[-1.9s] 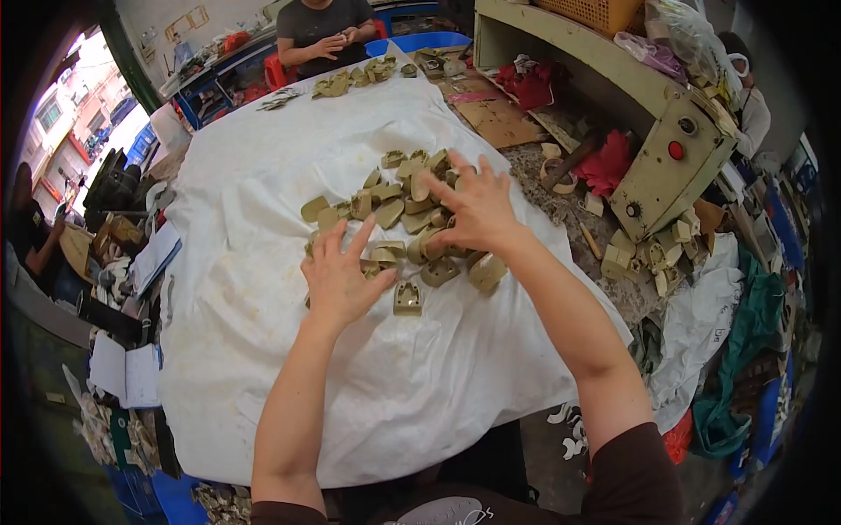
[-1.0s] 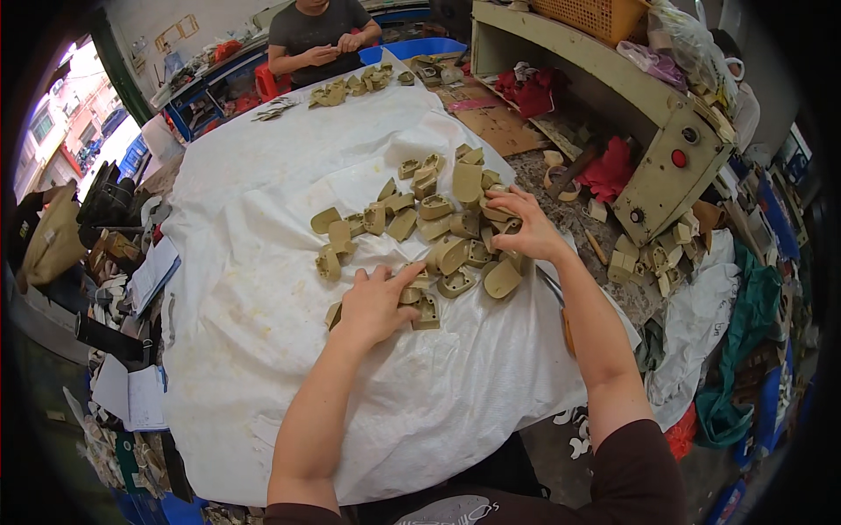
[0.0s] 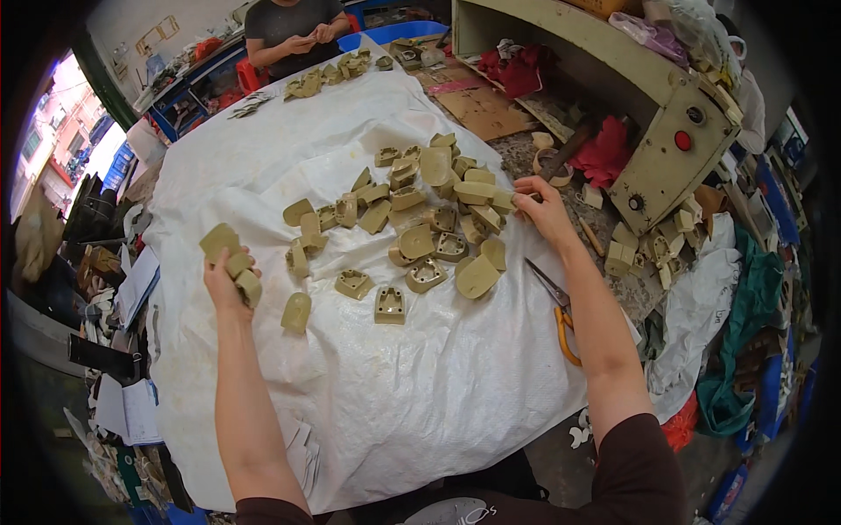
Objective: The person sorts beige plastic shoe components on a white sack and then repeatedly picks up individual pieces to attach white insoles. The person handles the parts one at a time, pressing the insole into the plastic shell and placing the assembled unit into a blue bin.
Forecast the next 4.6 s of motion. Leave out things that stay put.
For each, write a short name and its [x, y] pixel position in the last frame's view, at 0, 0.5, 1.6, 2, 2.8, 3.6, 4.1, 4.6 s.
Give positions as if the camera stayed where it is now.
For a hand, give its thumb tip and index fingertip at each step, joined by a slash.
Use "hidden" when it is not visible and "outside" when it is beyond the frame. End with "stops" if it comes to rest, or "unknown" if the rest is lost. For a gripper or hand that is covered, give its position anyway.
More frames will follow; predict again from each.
handful of beige plastic heels: [234, 262] [437, 390] [429, 395] stops
handful of beige plastic heels: [305, 244] [305, 244] [295, 226] [285, 227] [276, 224] [234, 241] [268, 305] [389, 386]
handful of beige plastic heels: hidden hidden [483, 192] [493, 197] [500, 206] [502, 211] [510, 208] [542, 180]
left hand: [229, 241]/[233, 235] [450, 431]/[458, 371] [313, 224]/[295, 211] [295, 208]/[291, 205] [285, 206]/[276, 209] [212, 213]/[237, 212] [244, 269]/[266, 238] [377, 398]/[376, 354]
right hand: [515, 198]/[513, 187] [474, 214]/[458, 151] [477, 195]/[460, 145] [487, 198]/[476, 154] [494, 220]/[483, 178] [496, 227]/[508, 212] [497, 220]/[501, 196] [524, 187]/[535, 173]

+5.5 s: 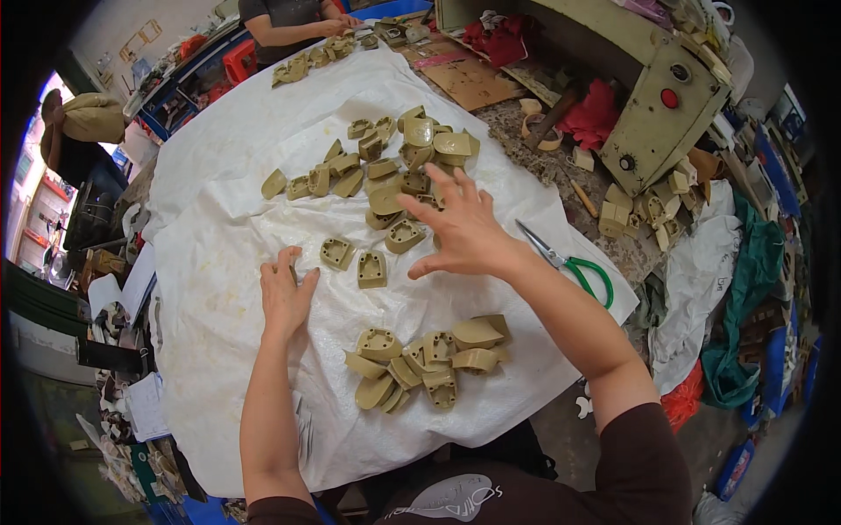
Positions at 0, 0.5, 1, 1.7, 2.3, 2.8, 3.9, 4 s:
beige plastic heel: [290, 273] [283, 280] [242, 288] hidden hidden hidden hidden hidden
handful of beige plastic heels: [459, 223] [459, 221] [545, 186] [430, 370] [430, 370] [430, 370] hidden hidden
handful of beige plastic heels: [432, 140] [432, 140] [432, 140] [432, 140] [443, 122] [494, 102] [405, 305] [405, 305]
left hand: [315, 273]/[295, 251] [309, 277]/[293, 257] [235, 261]/[235, 253] [398, 339]/[407, 276] [384, 234]/[388, 192] [376, 225]/[383, 187] [388, 230]/[384, 193] [392, 230]/[386, 193]
right hand: [420, 273]/[405, 199] [447, 225]/[437, 211] [559, 156]/[545, 161] [428, 238]/[413, 149] [431, 143]/[441, 97] [502, 81]/[538, 75] [465, 364]/[380, 308] [436, 299]/[369, 233]

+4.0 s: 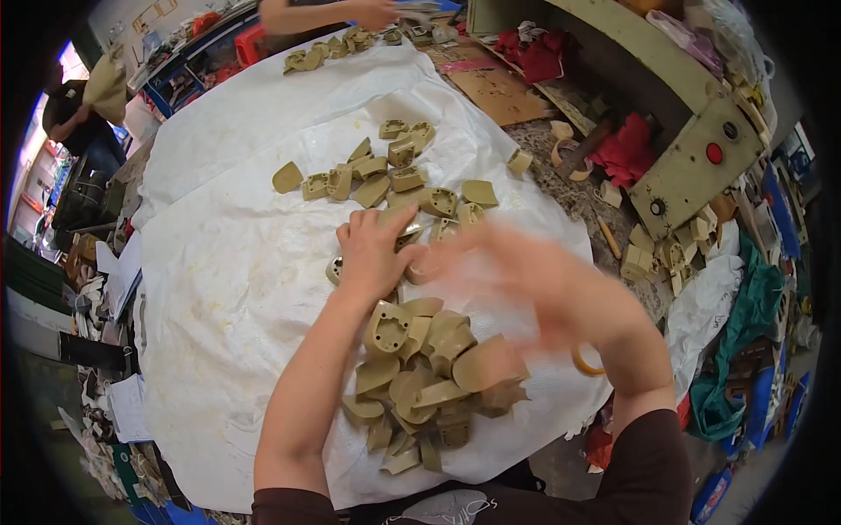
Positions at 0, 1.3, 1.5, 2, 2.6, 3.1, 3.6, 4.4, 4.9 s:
handful of beige plastic heels: [344, 175] [448, 72] [461, 88] [483, 326] [478, 318] stops
handful of beige plastic heels: [401, 224] [402, 224] [395, 220] [390, 216] [354, 213] [368, 211] [370, 214] [352, 212] [364, 207]
handful of beige plastic heels: [459, 210] [459, 210] [459, 210] [459, 210] [446, 213] [454, 193] [441, 204] [477, 187] [579, 156]
left hand: [409, 250]/[407, 209] [410, 243]/[407, 206] [407, 236]/[400, 205] [397, 225]/[394, 198] [363, 212]/[355, 190] [370, 208]/[362, 188] [370, 210]/[360, 191] [352, 206]/[341, 182] [360, 209]/[356, 188]
right hand: [477, 357]/[416, 285] [457, 52]/[452, 58] [485, 85]/[475, 87] [528, 384]/[500, 331] [448, 263]/[430, 213] [463, 201]/[463, 193] [445, 226]/[432, 189] [474, 216]/[456, 176] [564, 172]/[574, 138]

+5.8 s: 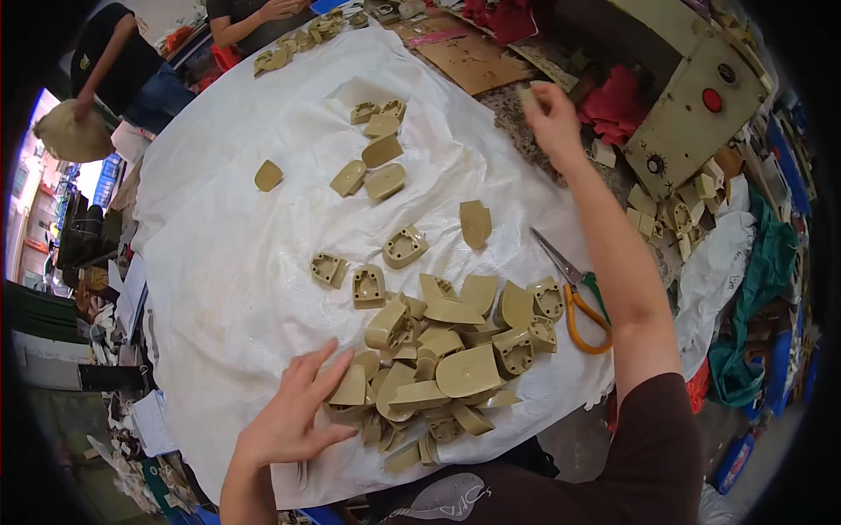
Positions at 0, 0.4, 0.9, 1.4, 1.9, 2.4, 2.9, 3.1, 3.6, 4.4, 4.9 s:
beige plastic heel: [474, 223] [469, 218] [508, 286] [508, 293] [508, 293] [508, 293] hidden hidden hidden hidden hidden
beige plastic heel: [328, 270] [326, 269] [321, 271] [325, 265] [308, 261] [254, 256] [358, 369] [352, 370] [338, 375] stops
beige plastic heel: [405, 245] [405, 245] [405, 245] [392, 244] [405, 214] [447, 155] hidden hidden hidden hidden hidden
handful of beige plastic heels: [384, 167] [384, 167] [384, 167] [384, 167] [384, 167] [384, 167] [374, 168] [378, 158] [404, 132] [511, 270] [515, 270]
left hand: [346, 420]/[349, 354] [332, 298]/[342, 261] [325, 294]/[334, 256] [331, 289]/[334, 247] [318, 281]/[311, 243] [238, 255]/[256, 244] [378, 427]/[378, 359] [366, 394]/[374, 327] [366, 307]/[382, 270] [367, 305]/[368, 264] [374, 305]/[382, 266]
right hand: [515, 118]/[516, 95] [466, 227]/[460, 190] [511, 348]/[502, 300] [408, 257]/[370, 250] [407, 233]/[391, 217] [445, 169]/[427, 151] [380, 214]/[358, 173] [375, 185]/[363, 156] [386, 113]/[384, 108] [527, 371]/[494, 297] [391, 150]/[378, 117]

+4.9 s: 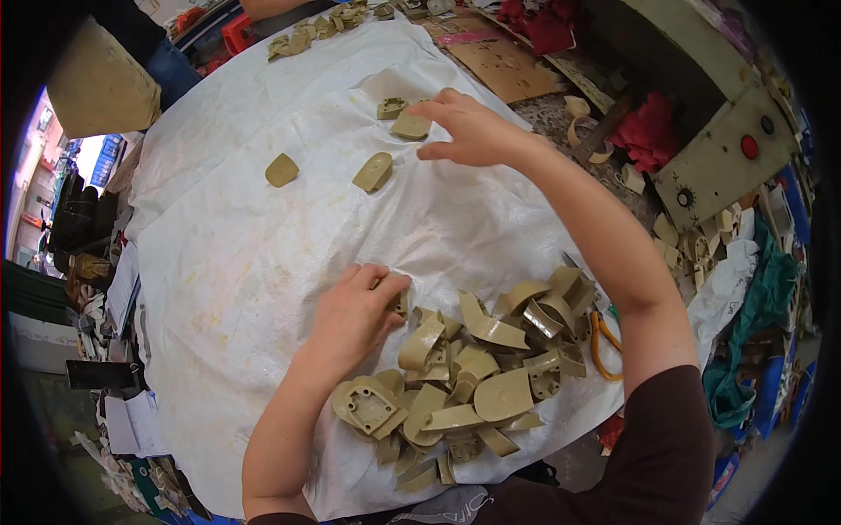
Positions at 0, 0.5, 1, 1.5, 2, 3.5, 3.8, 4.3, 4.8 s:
beige plastic heel: [393, 299] [383, 310] [383, 307] [379, 309] [380, 308] [378, 299] [340, 278] [274, 166] [237, 187]
handful of beige plastic heels: [405, 117] [395, 98] [433, 97] [411, 85] [457, 48] [457, 326] [469, 332] [475, 342] [483, 352]
beige plastic heel: [281, 171] [281, 171] [281, 171] [281, 171] [281, 171] [281, 171] [281, 171] [299, 166] [240, 188]
left hand: [392, 323]/[405, 283] [389, 331]/[394, 290] [389, 333]/[395, 287] [389, 333]/[393, 291] [389, 334]/[394, 290] [380, 308]/[384, 275] [333, 273]/[340, 250] [293, 178]/[296, 150] [246, 187]/[238, 174]
right hand: [422, 155]/[408, 117] [383, 115]/[382, 104] [438, 66]/[442, 58] [407, 100]/[406, 74] [450, 53]/[448, 31] [486, 420]/[451, 368] [486, 412]/[468, 392] [479, 415]/[470, 407] [480, 420]/[480, 406]

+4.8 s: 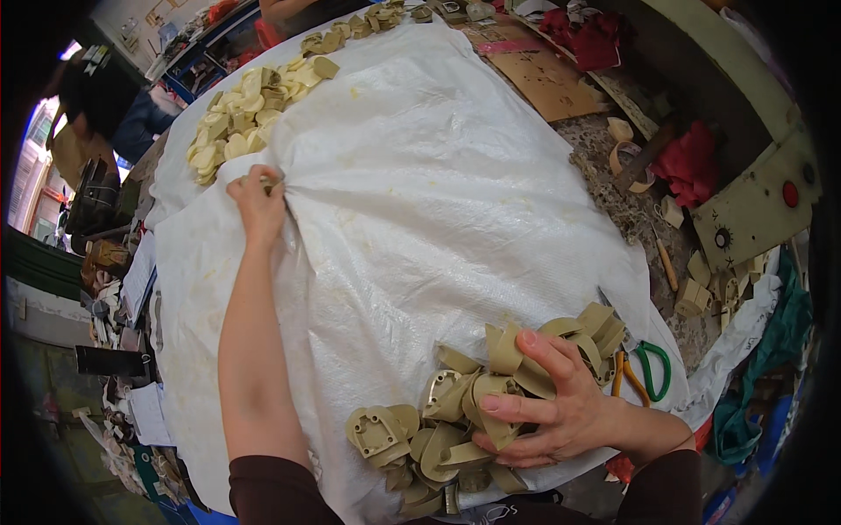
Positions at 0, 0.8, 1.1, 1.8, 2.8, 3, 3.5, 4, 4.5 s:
white woven sack: [384, 304] [367, 304] [372, 293] [332, 329] [352, 372] [346, 343] stops
beige plastic heel: [267, 185] [191, 361] [197, 362] [172, 376] [369, 495] stops
beige plastic heel: [269, 186] [192, 359] [198, 359] [173, 372] [371, 489] hidden hidden hidden hidden
left hand: [276, 185]/[268, 172] [197, 360]/[187, 353] [206, 370]/[194, 366] [187, 379]/[178, 381] [363, 489]/[365, 477] [337, 416]/[339, 390] [363, 383]/[355, 334] [315, 388]/[297, 350] outside
right hand: [498, 454]/[501, 442] [535, 440]/[523, 426] [585, 233]/[573, 193] [602, 237]/[591, 205] [573, 234]/[562, 200] [546, 215]/[532, 182] [521, 193]/[522, 159] [536, 519]/outside unknown

